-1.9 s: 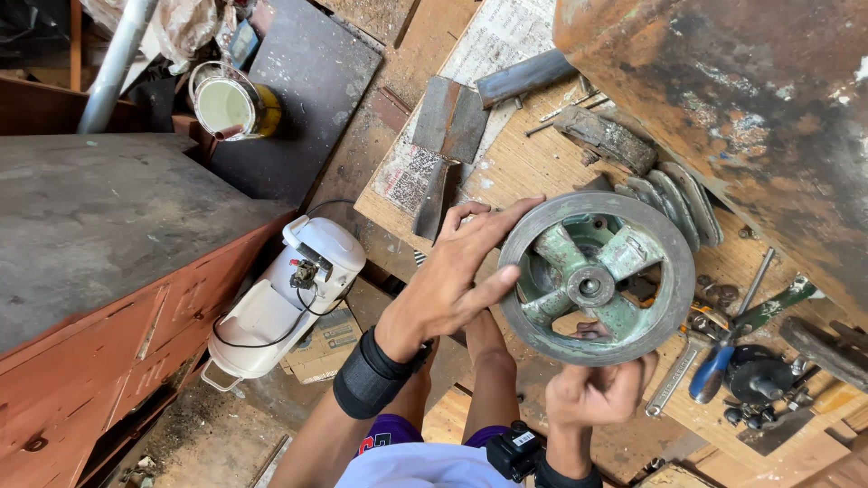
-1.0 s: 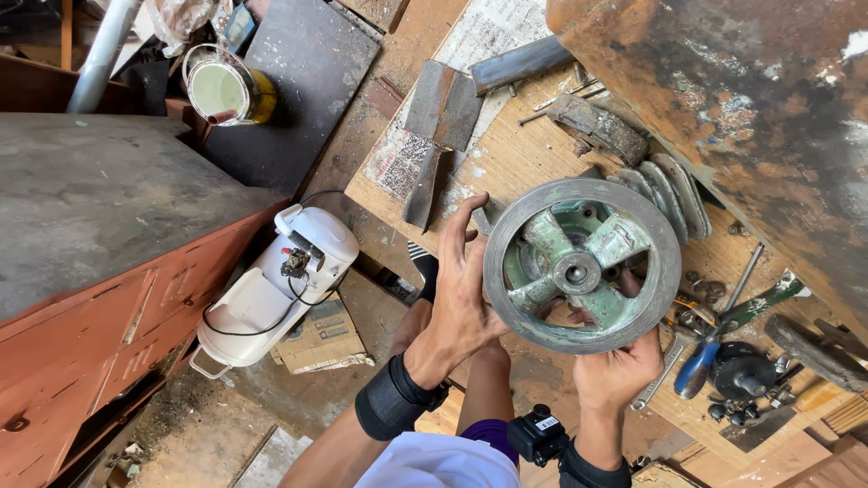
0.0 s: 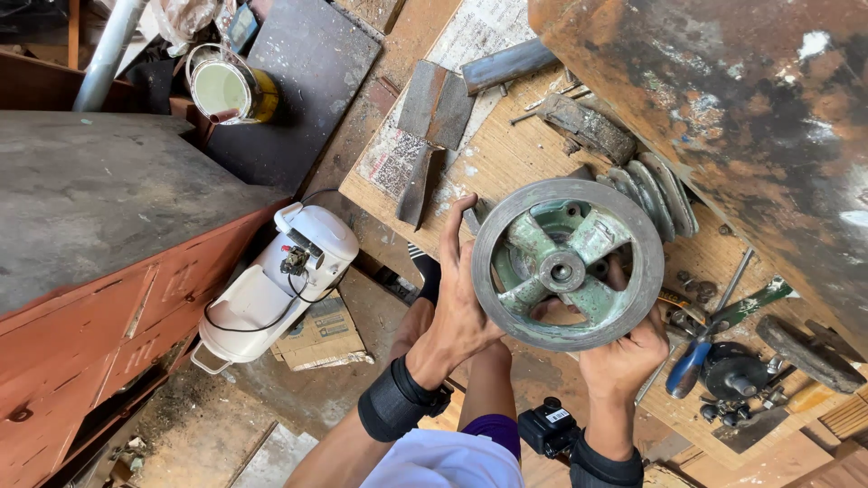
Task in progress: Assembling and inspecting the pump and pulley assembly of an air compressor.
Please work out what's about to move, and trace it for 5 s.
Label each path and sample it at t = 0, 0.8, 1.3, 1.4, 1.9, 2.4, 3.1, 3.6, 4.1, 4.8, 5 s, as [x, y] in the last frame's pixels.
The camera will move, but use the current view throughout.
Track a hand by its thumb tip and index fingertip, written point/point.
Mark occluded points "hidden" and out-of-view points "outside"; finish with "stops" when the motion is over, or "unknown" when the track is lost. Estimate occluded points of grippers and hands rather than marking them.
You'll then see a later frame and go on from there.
left hand: [542, 305]/[504, 228] [531, 298]/[504, 232] [539, 301]/[505, 233] [537, 300]/[504, 234] [537, 310]/[502, 226] [538, 315]/[504, 234] [515, 308]/[507, 274] [516, 300]/[514, 279] [529, 318]/[519, 282] [522, 327]/[516, 284] [531, 321]/[520, 284]
right hand: [569, 298]/[612, 263] [580, 304]/[623, 291] [568, 314]/[588, 308] [568, 313]/[585, 307] [552, 305]/[566, 309] [545, 304]/[563, 304] [525, 308]/[546, 301] [535, 309]/[556, 302] [537, 305]/[553, 301] [532, 306]/[546, 301] [526, 313]/[558, 315]

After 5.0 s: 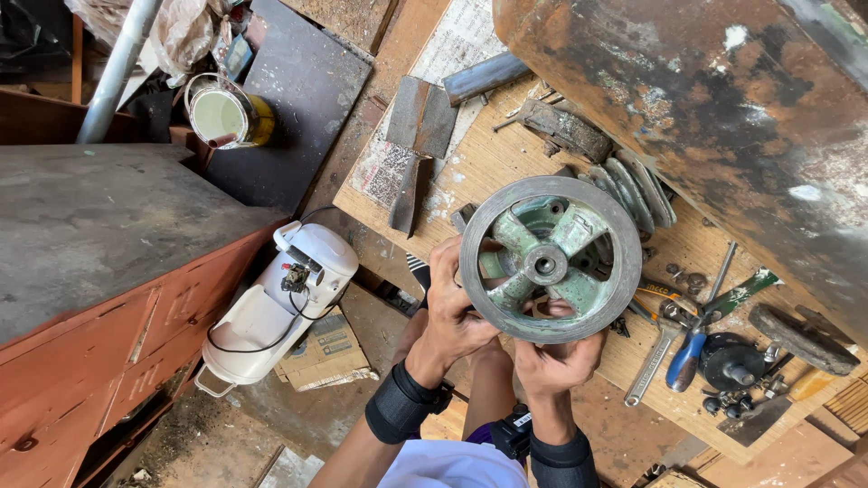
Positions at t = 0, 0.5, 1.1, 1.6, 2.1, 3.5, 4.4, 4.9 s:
left hand: [526, 313]/[512, 277] [527, 312]/[506, 271] [517, 314]/[499, 267] [516, 297]/[482, 232] [528, 305]/[492, 241] [539, 303]/[511, 267] [541, 311]/[519, 275] [538, 311]/[511, 276]
right hand: [523, 307]/[554, 306] [530, 301]/[545, 295] [524, 304]/[542, 292] [522, 297]/[536, 289] [527, 302]/[546, 296] [621, 312]/[629, 313] [574, 313]/[604, 289] [619, 293]/[640, 271]

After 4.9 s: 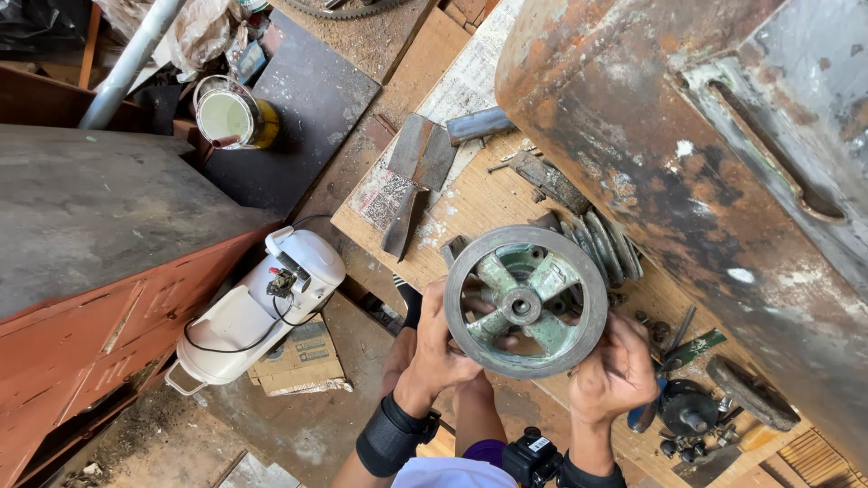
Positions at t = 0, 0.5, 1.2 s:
left hand: [512, 344]/[490, 309] [505, 346]/[470, 265] [499, 334]/[472, 266]
right hand: [588, 334]/[609, 316] [579, 322]/[601, 306] [565, 321]/[575, 296]

